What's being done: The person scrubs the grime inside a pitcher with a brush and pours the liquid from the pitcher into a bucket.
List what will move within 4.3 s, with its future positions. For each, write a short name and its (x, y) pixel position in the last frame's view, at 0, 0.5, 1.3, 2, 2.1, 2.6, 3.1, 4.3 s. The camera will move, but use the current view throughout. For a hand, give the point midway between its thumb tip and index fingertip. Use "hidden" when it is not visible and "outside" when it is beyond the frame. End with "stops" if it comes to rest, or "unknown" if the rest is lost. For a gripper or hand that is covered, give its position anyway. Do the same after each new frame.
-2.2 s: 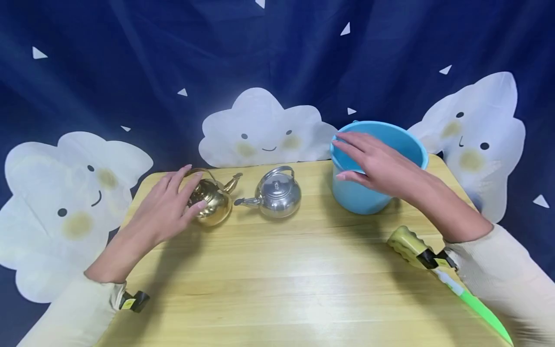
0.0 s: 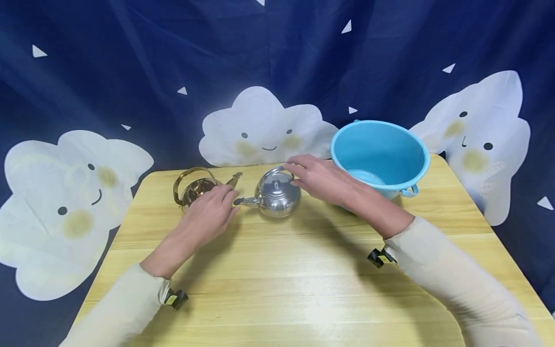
silver metal teapot: (278, 196) (278, 196) (278, 195) (280, 200) (281, 201) (286, 212) (291, 222) (292, 226)
silver teapot lid: (277, 187) (277, 187) (276, 187) (278, 191) (279, 192) (286, 202) (290, 211) (290, 215)
left hand: (236, 200) (242, 202) (241, 201) (243, 204) (244, 205) (249, 214) (253, 220) (255, 223)
right hand: (286, 175) (282, 174) (281, 171) (280, 170) (281, 170) (287, 177) (290, 186) (293, 191)

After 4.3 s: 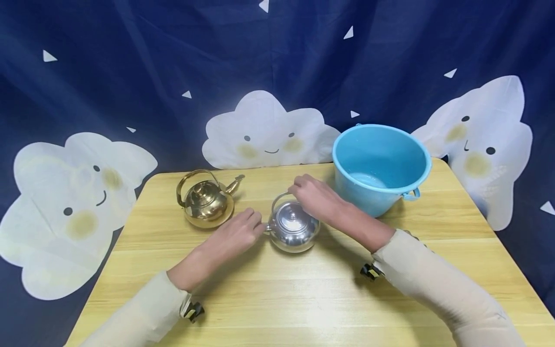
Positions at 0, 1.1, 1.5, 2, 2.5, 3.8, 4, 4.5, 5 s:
right hand: (294, 194) (293, 213) (288, 216) (287, 216) (287, 216) (288, 216) (288, 217) (290, 219) (294, 223)

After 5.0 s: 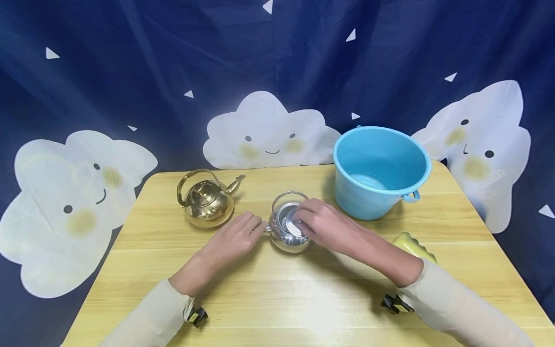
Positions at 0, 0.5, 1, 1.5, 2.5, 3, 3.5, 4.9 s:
silver teapot lid: (297, 222) (305, 227) (313, 230) (320, 230) (332, 231) (335, 229) (335, 228) (334, 224)
right hand: (295, 222) (302, 227) (309, 230) (318, 231) (333, 232) (335, 230) (334, 228) (331, 223)

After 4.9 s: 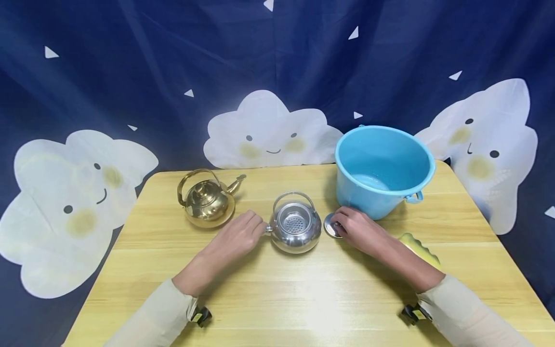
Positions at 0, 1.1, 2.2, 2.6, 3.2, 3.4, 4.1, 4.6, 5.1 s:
right hand: (333, 224) (333, 224) (320, 231) (312, 234) (299, 237) (296, 238) (293, 238) stops

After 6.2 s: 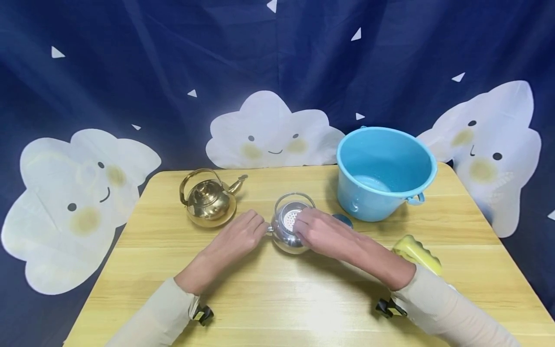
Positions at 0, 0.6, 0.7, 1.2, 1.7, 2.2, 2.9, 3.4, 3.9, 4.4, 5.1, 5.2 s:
perforated metal tea strainer: (296, 218) (299, 215) (300, 215) (305, 219) (313, 224) (320, 227) (332, 231) (339, 236) (342, 241) (341, 243) stops
right hand: (299, 234) (301, 232) (302, 232) (307, 238) (320, 243) (329, 247) (340, 253) (344, 256) (346, 260) (345, 262) stops

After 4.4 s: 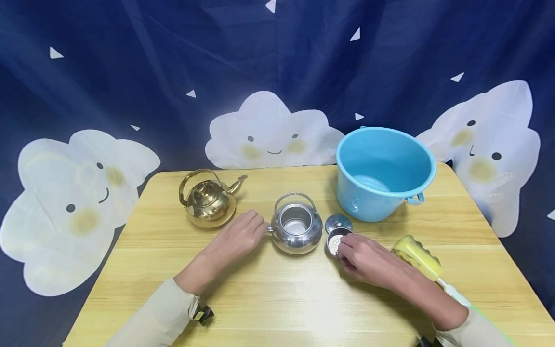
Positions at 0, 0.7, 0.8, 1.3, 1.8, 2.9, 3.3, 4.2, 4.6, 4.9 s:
right hand: (345, 262) (345, 266) (345, 267) (345, 269) (343, 268) (332, 228) (325, 217) (313, 214) (313, 217) (318, 220)

